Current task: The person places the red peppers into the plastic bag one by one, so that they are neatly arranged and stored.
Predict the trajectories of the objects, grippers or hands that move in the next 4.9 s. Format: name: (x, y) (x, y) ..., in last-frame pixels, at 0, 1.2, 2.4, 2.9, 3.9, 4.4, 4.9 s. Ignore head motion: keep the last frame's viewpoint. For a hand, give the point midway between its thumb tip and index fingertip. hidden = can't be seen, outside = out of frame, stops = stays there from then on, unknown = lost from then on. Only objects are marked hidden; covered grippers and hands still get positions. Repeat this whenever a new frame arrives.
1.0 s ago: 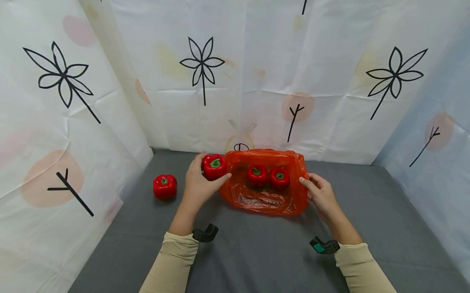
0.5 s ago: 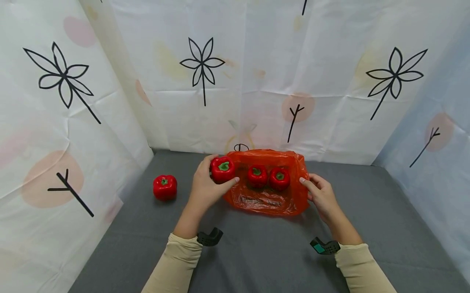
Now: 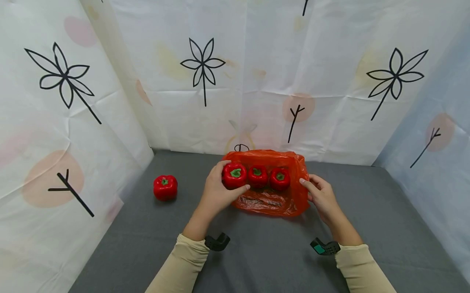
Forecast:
red bell pepper: (234, 175) (256, 193) (257, 197) (256, 197) (269, 198) (277, 196) (281, 196)
left hand: (239, 173) (260, 193) (260, 197) (257, 198) (271, 199) (278, 198) (283, 198)

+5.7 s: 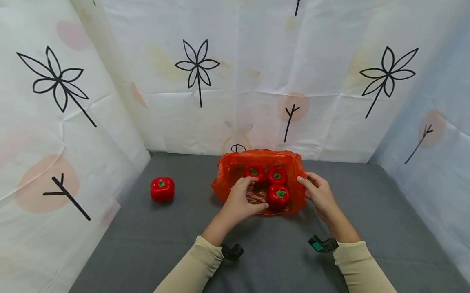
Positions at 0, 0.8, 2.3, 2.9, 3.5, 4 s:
left hand: (264, 194) (223, 173) (178, 167) (169, 171) stops

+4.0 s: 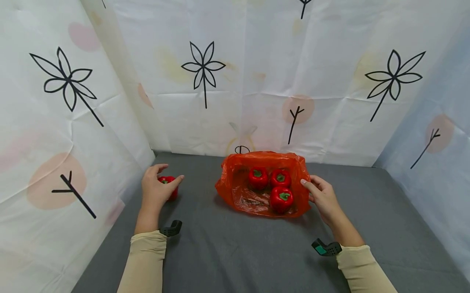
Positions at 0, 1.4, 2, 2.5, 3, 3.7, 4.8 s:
red bell pepper: (168, 187) (166, 186) (173, 186) (183, 185) (186, 180) (192, 177) (205, 180)
left hand: (172, 171) (167, 181) (176, 182) (188, 185) (192, 180) (199, 177) (212, 180)

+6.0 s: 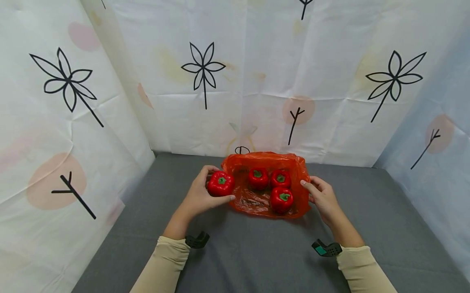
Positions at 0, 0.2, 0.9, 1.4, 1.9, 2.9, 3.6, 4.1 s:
red bell pepper: (220, 184) (222, 184) (235, 188) (241, 190) (252, 192) (256, 194) stops
left hand: (225, 184) (226, 184) (239, 189) (246, 190) (255, 193) (260, 194) stops

